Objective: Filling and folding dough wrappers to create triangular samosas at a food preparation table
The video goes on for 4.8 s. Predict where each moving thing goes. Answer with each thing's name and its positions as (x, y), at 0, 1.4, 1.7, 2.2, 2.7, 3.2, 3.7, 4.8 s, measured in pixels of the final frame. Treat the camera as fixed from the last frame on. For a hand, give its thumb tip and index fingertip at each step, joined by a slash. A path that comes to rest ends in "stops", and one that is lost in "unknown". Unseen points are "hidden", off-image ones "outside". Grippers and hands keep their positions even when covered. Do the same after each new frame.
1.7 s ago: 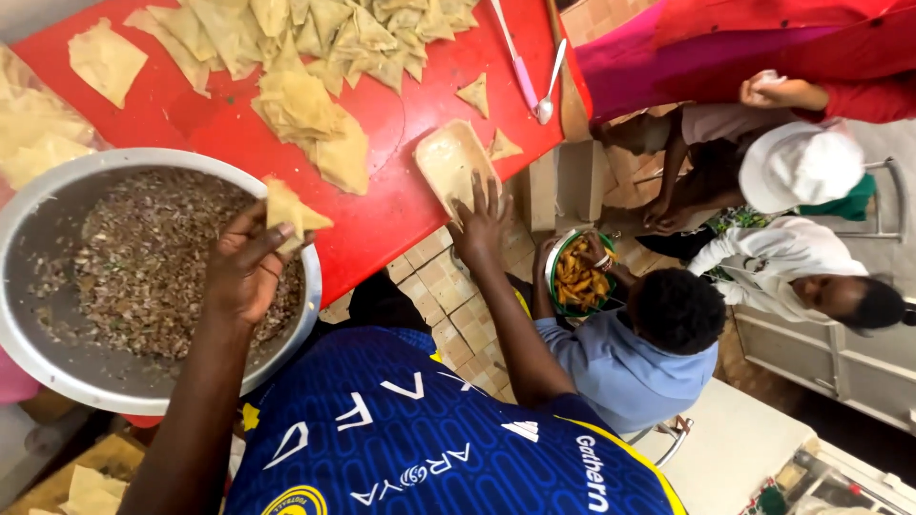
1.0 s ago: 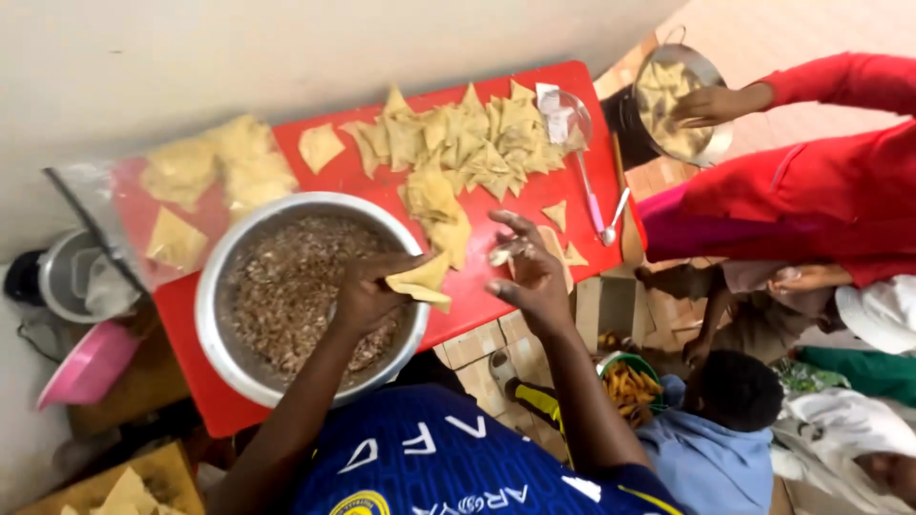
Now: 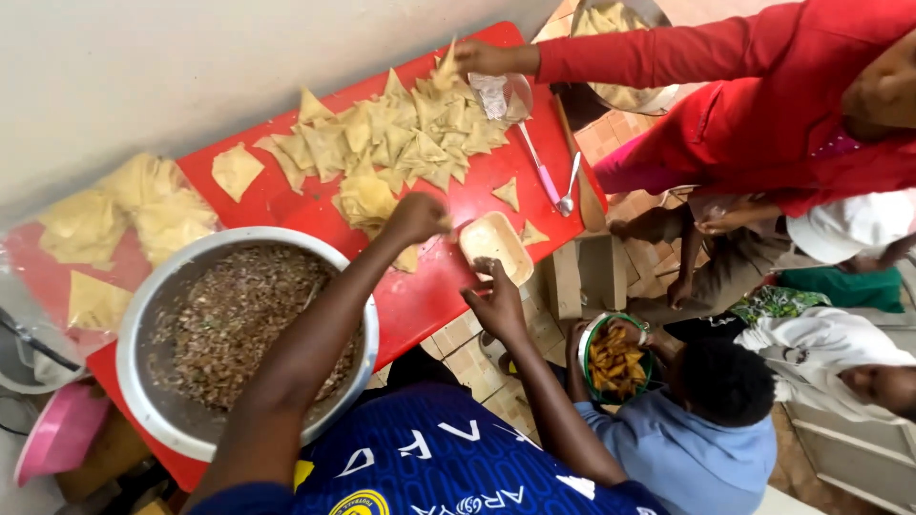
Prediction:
samosa dough wrapper: (405, 257) (282, 321) (280, 327) (238, 346) (244, 347) (203, 343) (189, 379) (135, 406)
left hand: (450, 234)/(444, 221) (308, 344)/(305, 350) (260, 353)/(232, 332) (226, 368)/(206, 342) (228, 357)/(213, 352) (217, 343)/(184, 340) (207, 396)/(181, 360) (178, 417)/(109, 373)
right hand: (464, 292)/(477, 263) (339, 300)/(339, 277) (289, 329)/(291, 305) (262, 329)/(259, 306) (249, 332)/(255, 310) (209, 357)/(201, 344) (177, 369)/(162, 362) (310, 315)/(302, 314)

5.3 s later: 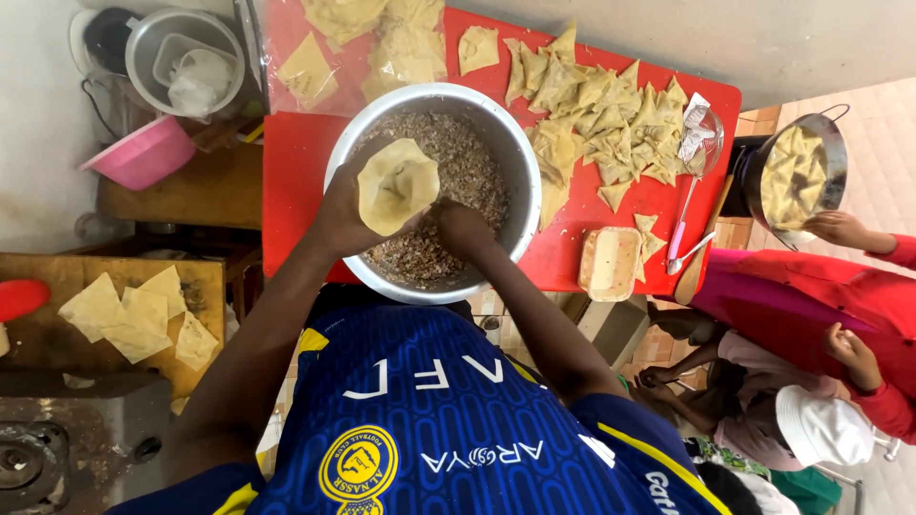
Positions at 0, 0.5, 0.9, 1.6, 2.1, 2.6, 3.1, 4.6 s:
samosa dough wrapper: (396, 186) (403, 184) (403, 186) (440, 209) (452, 224) (458, 189) (468, 203) (556, 200)
metal filling spoon: hidden (402, 244) (464, 221) hidden hidden hidden hidden hidden
left hand: (420, 212)/(407, 149) (424, 214)/(408, 152) (413, 218)/(403, 148) (446, 245)/(455, 175) (462, 262)/(467, 216) (478, 235)/(467, 202) (466, 221)/(472, 212) (565, 215)/(563, 194)
right hand: (439, 227)/(437, 220) (424, 257)/(420, 252) (502, 240)/(493, 236) (473, 239)/(484, 207) (454, 200)/(471, 185) (485, 238)/(474, 204) (462, 211)/(496, 191) (578, 280)/(588, 271)

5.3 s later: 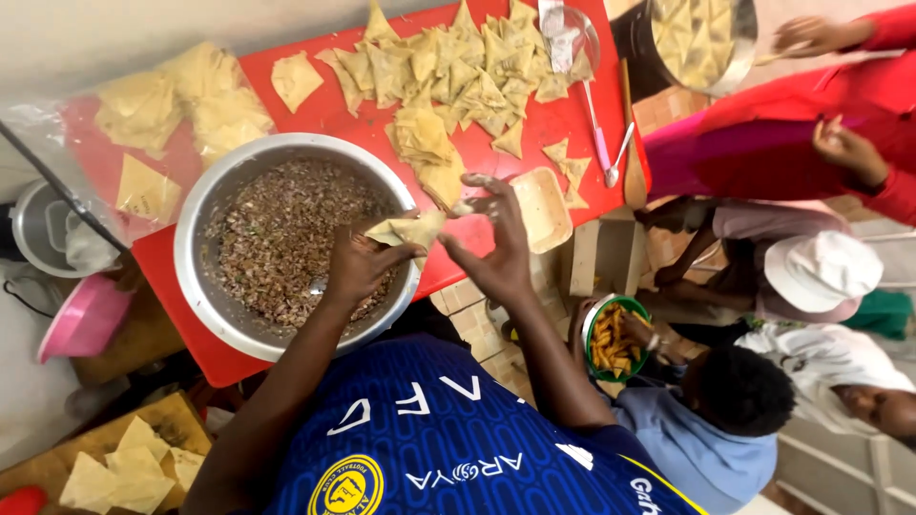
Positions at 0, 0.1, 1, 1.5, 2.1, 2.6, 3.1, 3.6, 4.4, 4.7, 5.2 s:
samosa dough wrapper: (408, 232) (396, 239) (316, 229) (358, 226) (363, 227) (364, 218) (386, 228) (406, 230) (382, 264) (386, 258) (378, 252)
left hand: (427, 251)/(416, 222) (419, 257)/(409, 227) (333, 223)/(330, 216) (373, 265)/(322, 189) (389, 279)/(388, 233) (382, 236)/(377, 214) (400, 245)/(391, 220) (413, 255)/(415, 224) (385, 280)/(394, 243) (391, 269)/(393, 221) (384, 262)/(384, 210)
right hand: (438, 231)/(458, 202) (426, 230)/(434, 210) (340, 259)/(350, 255) (393, 227)/(410, 199) (390, 228)/(402, 200) (438, 240)/(453, 217) (512, 253)/(522, 238) (489, 228)/(497, 217) (429, 256)/(443, 211) (415, 245)/(430, 210) (407, 234)/(419, 209)

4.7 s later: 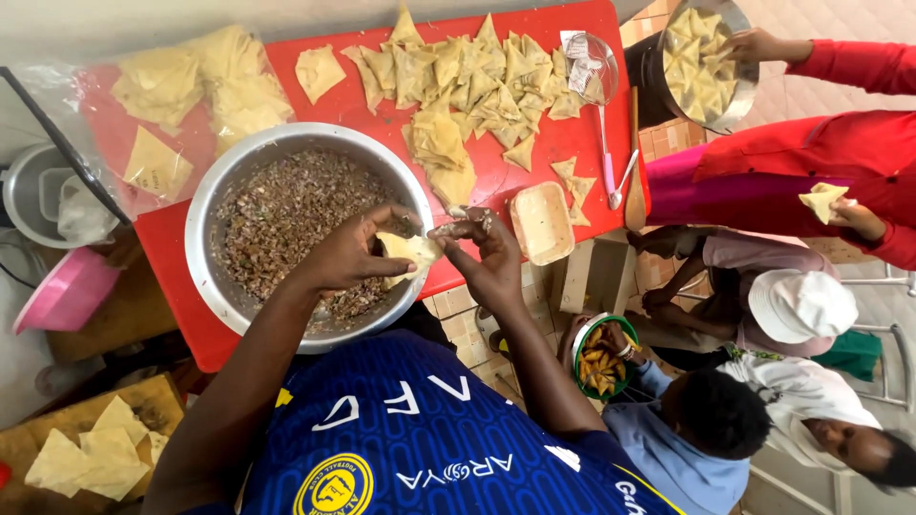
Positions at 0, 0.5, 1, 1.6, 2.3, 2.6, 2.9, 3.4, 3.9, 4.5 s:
samosa dough wrapper: (409, 253) (403, 247) (398, 235) (487, 192) (552, 143) (552, 143) (552, 143) (552, 143) (552, 143) hidden
samosa dough wrapper: (454, 185) (454, 185) (454, 185) hidden hidden (457, 184) (455, 188) (409, 191) (356, 227) (308, 233)
left hand: (412, 266)/(417, 218) (405, 258)/(408, 207) (408, 245)/(408, 209) (482, 189)/(484, 175) (525, 116)/(519, 117) (397, 132)/(396, 134) (331, 196)/(336, 198) (425, 218)/(420, 186) (351, 233)/(341, 205) (311, 241)/(289, 218)
right hand: (436, 244)/(453, 211) (429, 233)/(444, 209) (427, 248)/(430, 239) (562, 232)/(574, 219) (543, 232)/(555, 212) (457, 209)/(464, 180) (462, 203)/(463, 196) (466, 185)/(472, 179) (375, 235)/(382, 201) (340, 238)/(345, 212)

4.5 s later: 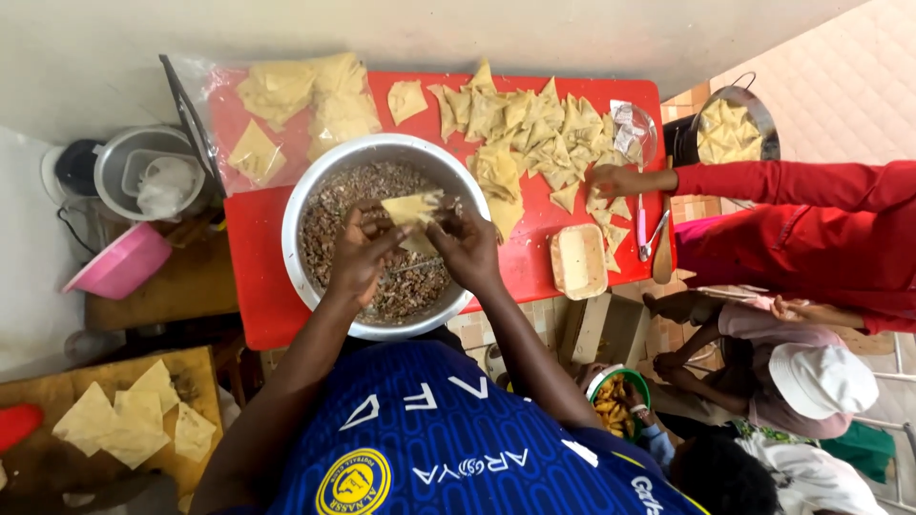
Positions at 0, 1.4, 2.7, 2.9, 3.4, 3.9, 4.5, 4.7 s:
samosa dough wrapper: (412, 213) (341, 247) (382, 265) (387, 265) (396, 264) (408, 247) (404, 233) (412, 240)
metal filling spoon: (417, 265) (374, 289) hidden hidden hidden hidden hidden hidden
left hand: (401, 226)/(382, 205) (360, 268)/(349, 217) (390, 286)/(392, 243) (399, 290)/(400, 255) (407, 285)/(410, 256) (420, 287)/(422, 248) (429, 266)/(429, 240) (431, 260)/(440, 237)
right hand: (426, 229)/(435, 206) (409, 295)/(407, 290) (406, 234)/(411, 213) (411, 265)/(408, 227) (427, 252)/(423, 241) (437, 218)/(443, 196) (436, 264)/(419, 229) (420, 243)/(438, 231)

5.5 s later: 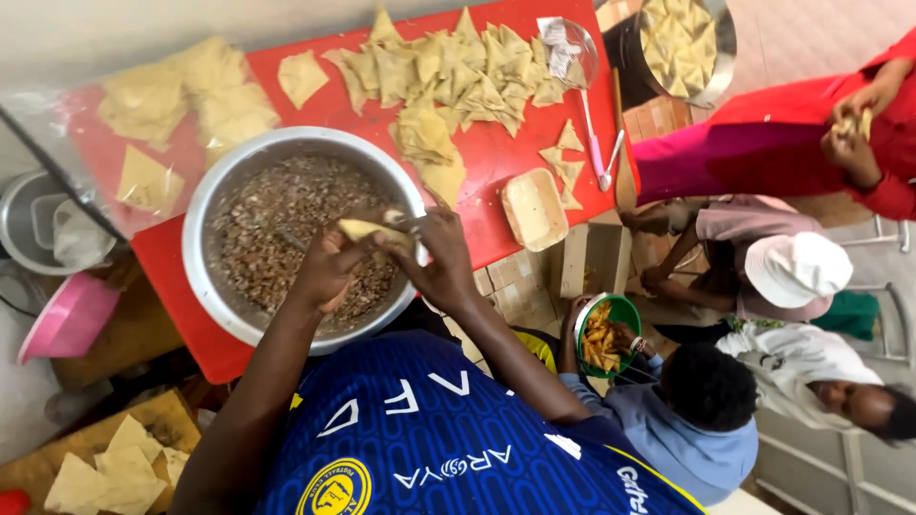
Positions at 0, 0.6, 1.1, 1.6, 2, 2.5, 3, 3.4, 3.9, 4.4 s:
samosa dough wrapper: (375, 233) (385, 197) (386, 216) (403, 215) (393, 193) (468, 163) (517, 144) stops
stack of dough wrappers: (424, 139) (424, 139) (424, 139) (424, 139) (424, 139) (424, 139) (424, 139) (413, 141) (431, 149) (436, 171)
left hand: (385, 233)/(390, 212) (391, 202)/(381, 183) (392, 218)/(386, 193) (405, 232)/(393, 196) (386, 186)/(375, 174) (524, 175)/(527, 161) (428, 129)/(423, 112) (271, 246)/(265, 240) (288, 235)/(283, 229) (320, 220)/(318, 211)
right hand: (386, 246)/(402, 237) (517, 253)/(526, 238) (516, 216)/(539, 222) (378, 264)/(389, 218) (399, 227)/(433, 190) (530, 211)/(547, 192) (440, 159)/(460, 148) (396, 152)/(435, 133) (429, 152)/(447, 161) (446, 188)/(455, 161)

